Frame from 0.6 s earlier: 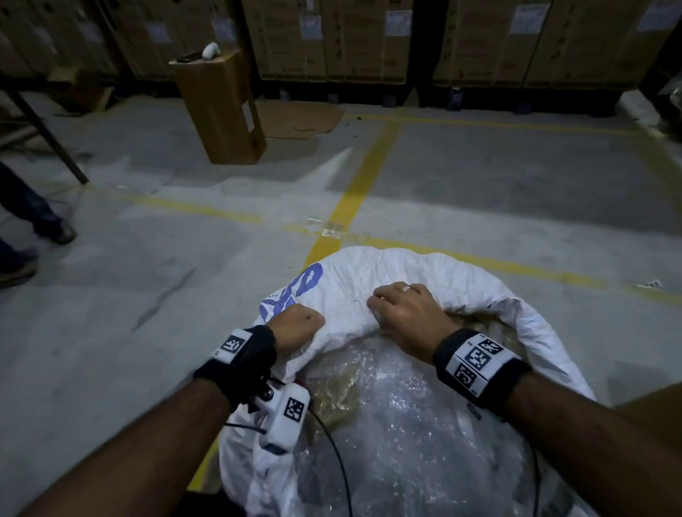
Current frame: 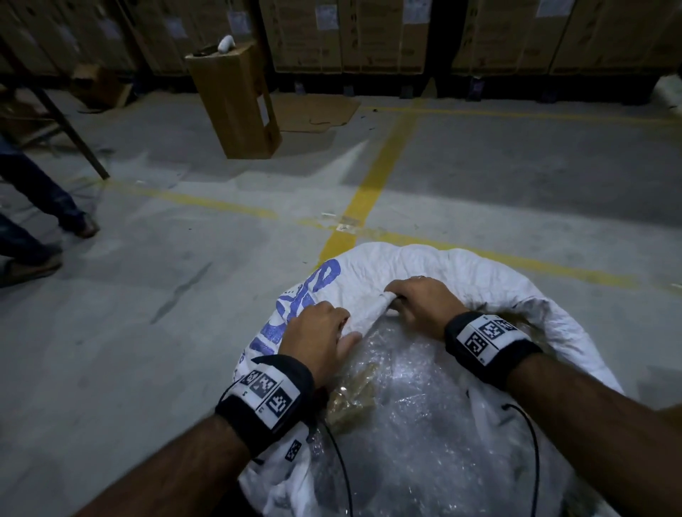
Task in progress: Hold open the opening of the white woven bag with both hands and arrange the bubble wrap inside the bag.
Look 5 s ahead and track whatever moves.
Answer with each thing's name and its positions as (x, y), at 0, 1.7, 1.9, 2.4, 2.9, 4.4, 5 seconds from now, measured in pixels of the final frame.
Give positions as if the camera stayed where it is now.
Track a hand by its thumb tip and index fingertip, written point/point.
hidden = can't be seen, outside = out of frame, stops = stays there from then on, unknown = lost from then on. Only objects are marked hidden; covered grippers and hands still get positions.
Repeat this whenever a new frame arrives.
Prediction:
white woven bag with blue lettering: (421, 394) (421, 394) (427, 397) (422, 389) (413, 376) (432, 396) (430, 473)
left hand: (360, 329)/(345, 322) (293, 374)/(279, 366) (297, 398)/(285, 400) (272, 395)/(285, 406) (270, 399)/(282, 408) (267, 354)/(265, 353) (306, 469)/(278, 491)
right hand: (390, 302)/(388, 303) (384, 301)/(387, 286) (384, 304)/(386, 284) (363, 313)/(355, 307) (354, 301)/(359, 306) (348, 301)/(353, 290) (469, 356)/(502, 386)

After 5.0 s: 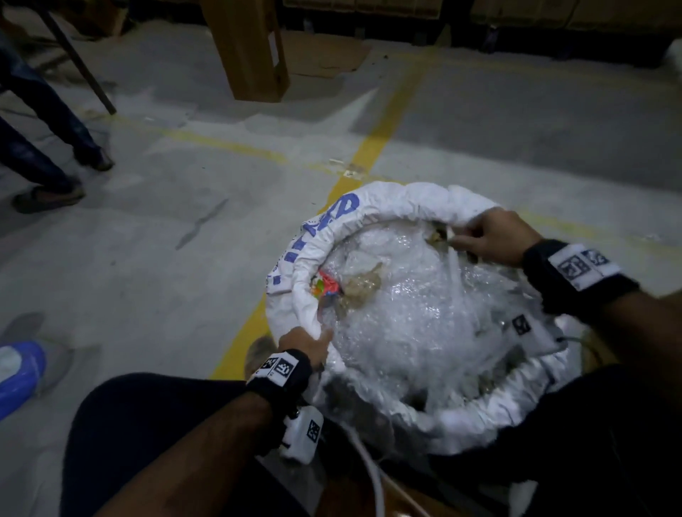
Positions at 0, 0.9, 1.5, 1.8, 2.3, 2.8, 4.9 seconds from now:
white woven bag with blue lettering: (416, 320) (410, 311) (420, 301) (416, 276) (409, 296) (408, 293) (424, 311)
left hand: (329, 325)/(307, 343) (345, 327)/(348, 333) (366, 324)/(369, 330) (347, 296)/(367, 300) (369, 318)/(363, 336) (376, 305)/(374, 330) (348, 294)/(319, 289)
right hand: (449, 242)/(469, 258) (485, 416)/(497, 433) (484, 381)/(489, 387) (487, 359)/(477, 351) (519, 391)/(518, 398) (530, 348)/(531, 357) (585, 334)/(587, 345)

